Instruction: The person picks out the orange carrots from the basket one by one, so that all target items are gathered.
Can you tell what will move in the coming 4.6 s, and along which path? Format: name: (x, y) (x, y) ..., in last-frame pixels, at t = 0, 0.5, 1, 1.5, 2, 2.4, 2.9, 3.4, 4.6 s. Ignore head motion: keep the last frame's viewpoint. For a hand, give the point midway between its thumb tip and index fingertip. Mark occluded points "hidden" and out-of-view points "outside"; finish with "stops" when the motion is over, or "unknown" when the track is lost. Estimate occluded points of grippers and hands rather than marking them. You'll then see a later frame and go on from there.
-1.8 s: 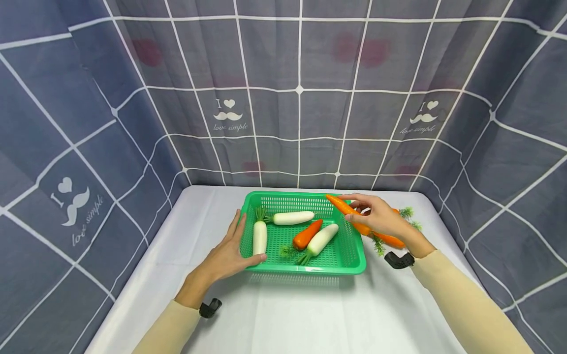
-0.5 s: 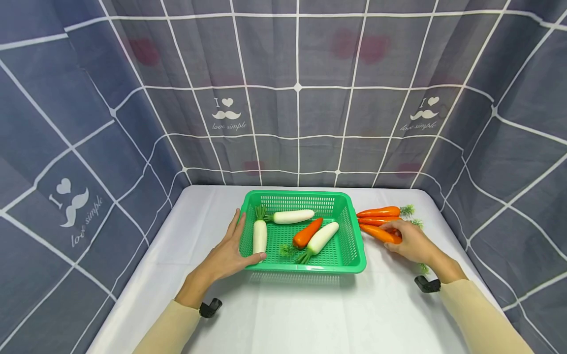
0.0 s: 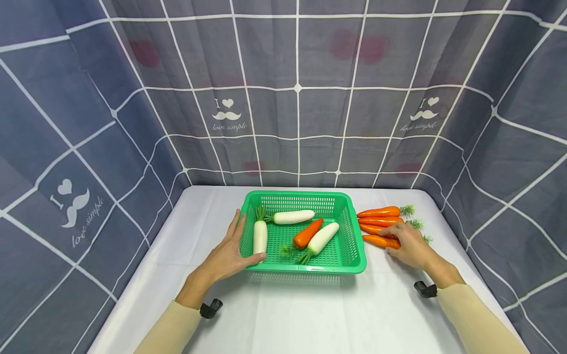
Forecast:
orange carrot with green leaves: (307, 234) (307, 234) (307, 234) (307, 234) (307, 234) (307, 234) (302, 233) (302, 236) (308, 213)
right hand: (383, 244) (383, 246) (380, 237) (363, 221) (334, 210) (311, 218) (301, 232) (297, 235) (304, 214)

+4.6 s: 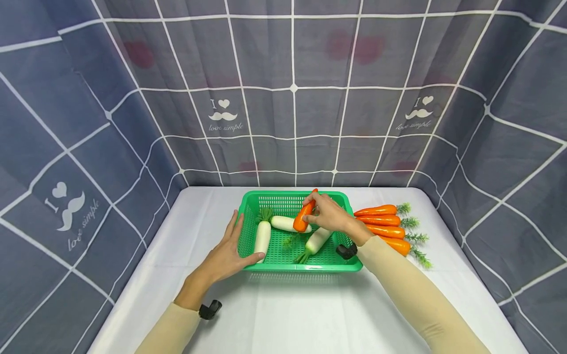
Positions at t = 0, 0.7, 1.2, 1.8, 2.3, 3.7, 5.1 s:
orange carrot with green leaves: (306, 212) (310, 201) (318, 200) (327, 200) (339, 201) (364, 218) (381, 235)
right hand: (302, 214) (304, 202) (311, 200) (317, 199) (329, 201) (360, 220) (382, 239)

